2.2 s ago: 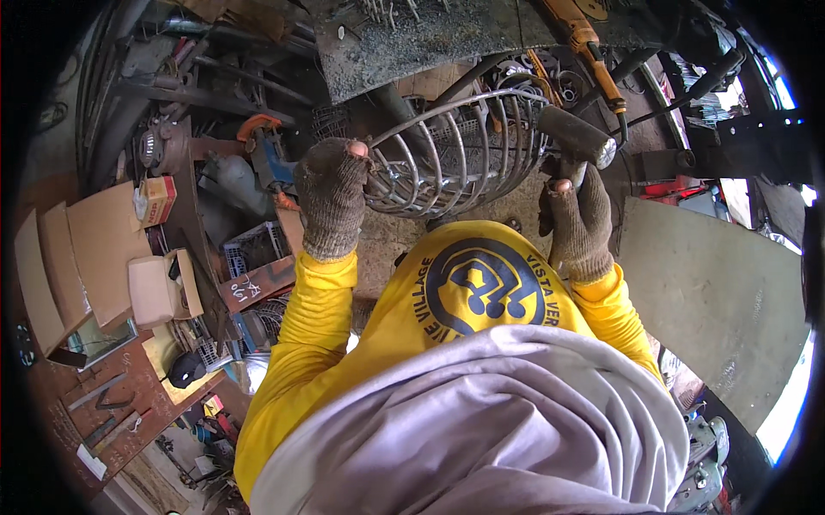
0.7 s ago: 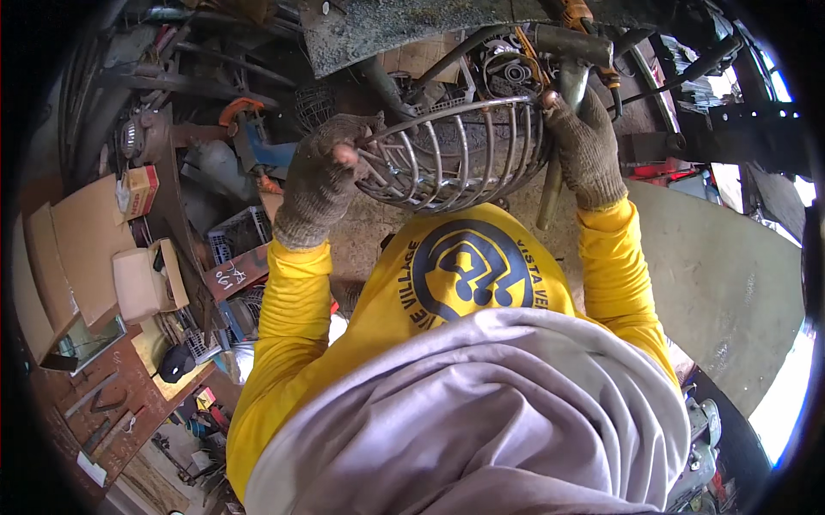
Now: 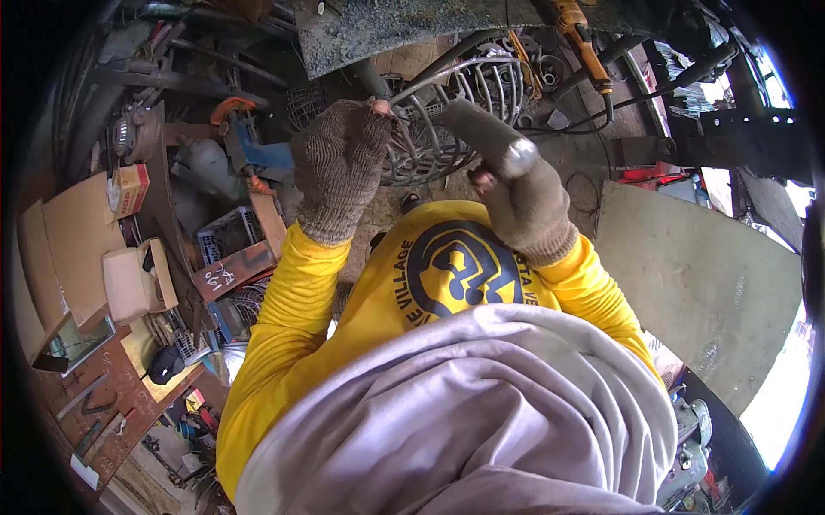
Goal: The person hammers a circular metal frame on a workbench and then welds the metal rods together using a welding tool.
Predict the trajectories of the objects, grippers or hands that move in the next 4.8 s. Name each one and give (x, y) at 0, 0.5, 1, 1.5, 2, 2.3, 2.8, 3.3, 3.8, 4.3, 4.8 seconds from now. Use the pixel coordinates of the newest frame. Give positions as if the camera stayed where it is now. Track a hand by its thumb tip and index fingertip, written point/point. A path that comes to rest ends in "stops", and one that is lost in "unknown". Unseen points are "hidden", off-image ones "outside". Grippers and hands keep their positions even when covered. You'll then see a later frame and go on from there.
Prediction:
curved metal rod cage frame: (445, 118) (429, 119) (427, 134) (431, 128) (418, 118) (423, 131) (432, 133) (430, 135) (440, 135) (431, 151) (439, 148)
hammer with cylindrical steel head: (490, 139) (539, 141) (511, 136) (555, 160) (523, 119) (534, 125) (602, 185) (546, 132) (543, 176) (560, 146) (563, 187)
left hand: (389, 103)/(371, 115) (374, 99)/(361, 107) (372, 111)/(362, 122) (372, 109)/(355, 116) (354, 118)/(348, 110) (344, 126)/(352, 101) (369, 118)/(356, 125) (347, 134)/(335, 120) (382, 127)/(366, 133) (351, 147)/(341, 153) (344, 137)/(339, 149)
right hand: (482, 176)/(494, 146) (505, 157)/(506, 121) (492, 169)/(494, 127) (495, 204)/(495, 168) (501, 158)/(498, 115) (512, 164)/(518, 132) (504, 211)/(507, 170) (520, 170)/(525, 148) (495, 198)/(500, 165) (538, 179)/(532, 165) (521, 216)/(530, 169)

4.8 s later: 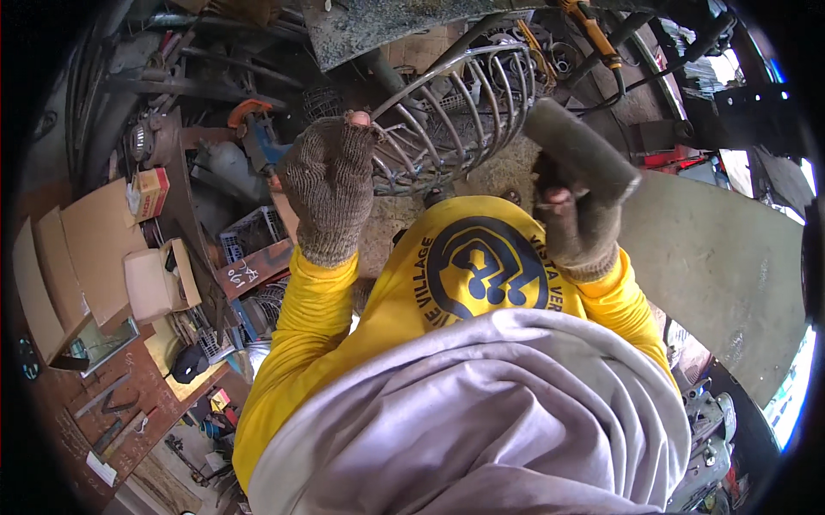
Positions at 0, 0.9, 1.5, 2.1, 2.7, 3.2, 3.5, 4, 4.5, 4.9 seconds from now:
curved metal rod cage frame: (454, 121) (445, 119) (436, 115) (446, 129) (483, 124) (484, 118) (471, 106) (456, 102) (451, 93) (449, 96)
hammer with cylindrical steel head: (580, 153) (685, 162) (502, 107) (605, 108) (620, 80) (636, 112) (519, 127) (559, 133) (512, 91) (593, 142)
left hand: (359, 113)/(354, 128) (353, 113)/(348, 126) (369, 108)/(355, 120) (341, 137)/(341, 110) (384, 133)/(370, 120) (423, 105)/(407, 107) (416, 97)/(401, 97) (390, 85)/(383, 88) (400, 83)/(388, 88) (389, 86)/(378, 91)
right hand: (541, 184)/(546, 138) (614, 185)/(614, 129) (504, 159)/(513, 117) (584, 140)/(574, 126) (584, 103)/(574, 89) (585, 116)/(595, 94) (509, 172)/(519, 147) (526, 166)/(520, 126) (509, 141)/(517, 113) (524, 162)/(516, 118)

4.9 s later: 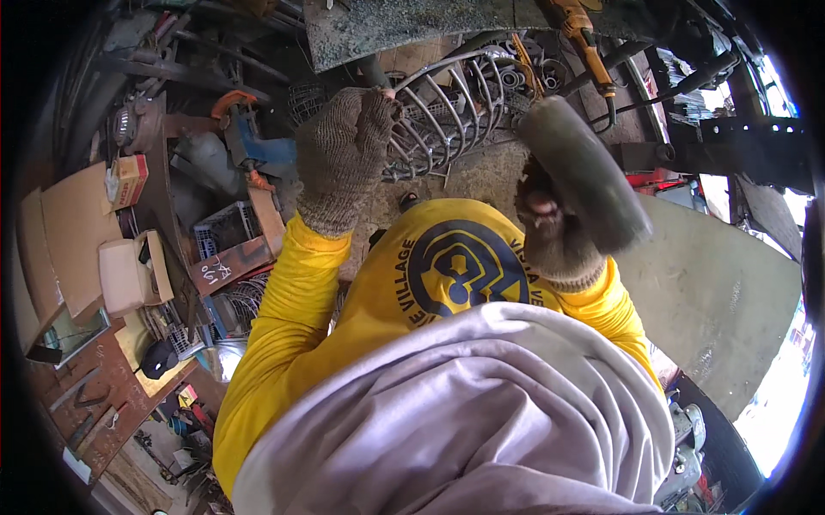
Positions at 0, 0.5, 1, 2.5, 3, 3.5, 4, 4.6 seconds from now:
curved metal rod cage frame: (445, 115) (441, 115) (443, 124) (449, 137) (453, 147) (461, 150) (466, 135) (393, 84)
hammer with cylindrical steel head: (583, 175) (526, 146) (571, 107) (578, 99) (596, 103) (596, 113) (635, 150) (606, 86)
left hand: (387, 99)/(375, 102) (385, 98)/(375, 97) (375, 103)/(369, 102) (378, 117)/(375, 114) (412, 115)/(416, 114) (425, 122)/(418, 116) (371, 125)/(378, 102) (373, 108)/(353, 69)
right hand: (513, 188)/(511, 146) (503, 186)/(510, 151) (538, 147)/(547, 114) (547, 128)/(550, 106) (539, 129)/(553, 111) (538, 134)/(555, 119) (567, 156)/(592, 123) (585, 109)/(573, 92)

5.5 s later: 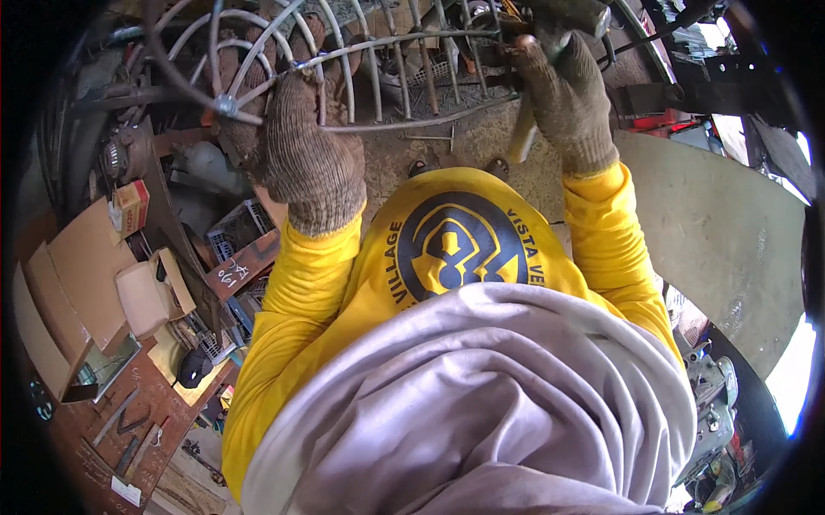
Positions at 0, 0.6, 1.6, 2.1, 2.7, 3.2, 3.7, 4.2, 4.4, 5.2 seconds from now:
curved metal rod cage frame: (335, 59) (266, 61) (487, 60) (484, 92) (468, 84) (467, 87) (444, 81) (418, 77) (421, 70) (394, 47)
hammer with cylindrical steel head: (562, 17) (489, 67) (645, 69) (580, 9) (583, 23) (574, 20) (493, 87) (522, 116) (544, 92) (555, 72)
left hand: (321, 96)/(283, 69) (229, 97)/(197, 80) (392, 76)/(437, 82) (441, 80)/(414, 80) (407, 58)/(396, 64) (404, 86)/(393, 84) (385, 68)/(370, 72) (366, 80)/(352, 87) (361, 58)/(348, 68) (349, 77)/(337, 79)
right hand: (521, 48)/(525, 25) (441, 126)/(445, 74) (598, 78)/(613, 38) (551, 26)/(537, 19) (556, 42)/(547, 32) (542, 39)/(538, 37) (489, 122)/(503, 81) (521, 133)/(504, 90) (526, 117)/(510, 64) (515, 105)/(515, 57)

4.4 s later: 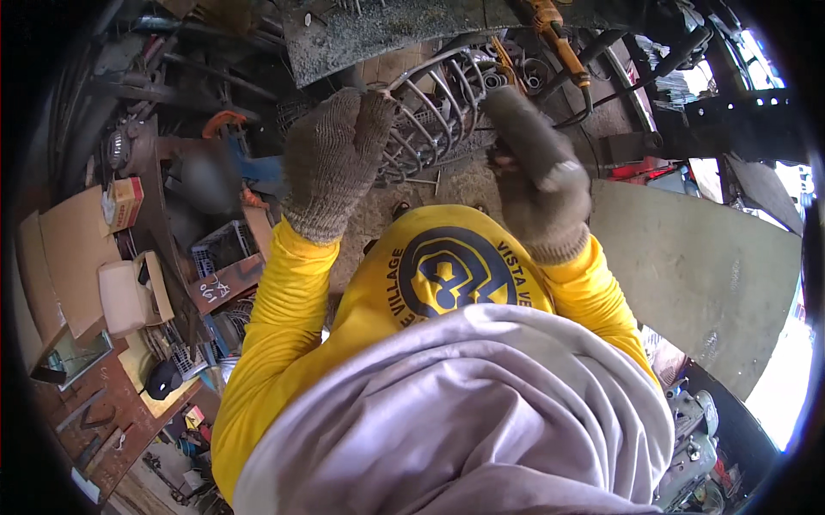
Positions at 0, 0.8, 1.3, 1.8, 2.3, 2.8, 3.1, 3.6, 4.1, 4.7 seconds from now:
curved metal rod cage frame: (431, 113) (409, 90) (415, 109) (436, 114) (409, 87) (430, 113) (410, 106) (410, 107) (417, 121) (427, 119)
hammer with cylindrical steel head: (530, 139) (540, 122) (525, 123) (471, 127) (526, 120) (536, 162) (604, 147) (529, 131) (502, 138) (577, 170)
left hand: (383, 96)/(369, 103) (368, 111)/(356, 112) (372, 113)/(357, 108) (390, 101)/(371, 114) (376, 93)/(358, 104) (385, 99)/(371, 105) (367, 90)/(351, 100) (358, 97)/(346, 111) (374, 108)/(360, 115) (379, 102)/(365, 107)
right hand: (513, 160)/(504, 114) (505, 149)/(508, 108) (507, 162)/(509, 114) (468, 169)/(482, 141) (498, 141)/(502, 130) (482, 190)/(488, 146) (555, 187)/(535, 152) (514, 167)/(508, 154) (486, 183)/(495, 158) (495, 182)/(503, 158)

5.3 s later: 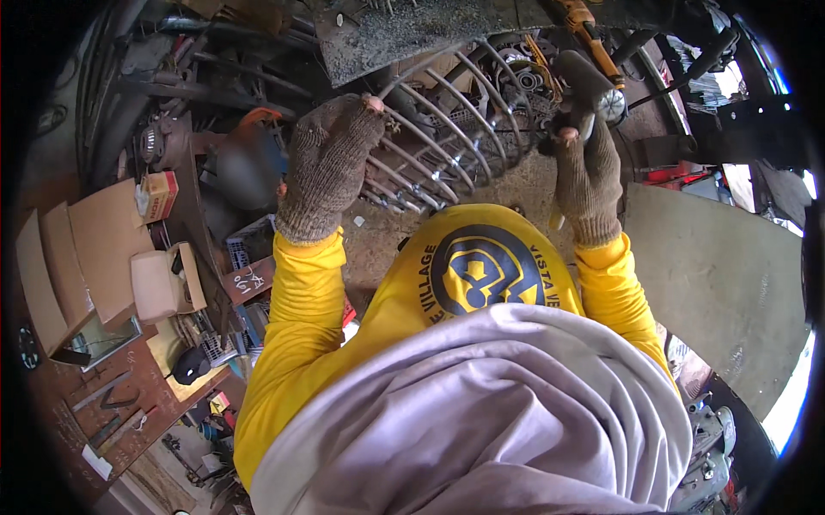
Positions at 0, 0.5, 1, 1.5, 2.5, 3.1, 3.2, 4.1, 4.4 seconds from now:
curved metal rod cage frame: (445, 129) (466, 139) (481, 142) (484, 142) (492, 117) (473, 103) (457, 98) (465, 111) (455, 111)
hammer with cylindrical steel head: (589, 90) (592, 98) (631, 111) (627, 120) (573, 152) (546, 143) (585, 150) (541, 124) (627, 127)
left hand: (379, 104)/(372, 115) (403, 130)/(390, 113) (413, 124)/(404, 113) (431, 91)/(430, 89) (449, 117)/(424, 115) (426, 103)/(406, 110) (412, 108)/(396, 111) (420, 105)/(399, 117) (394, 95)/(376, 104)
right hand: (565, 127)/(563, 103) (554, 139)/(553, 114) (561, 143)/(575, 134) (552, 154)/(572, 137) (538, 179)/(554, 145) (526, 170)/(538, 160) (547, 166)/(546, 123) (536, 169)/(538, 146) (615, 174)/(577, 134)

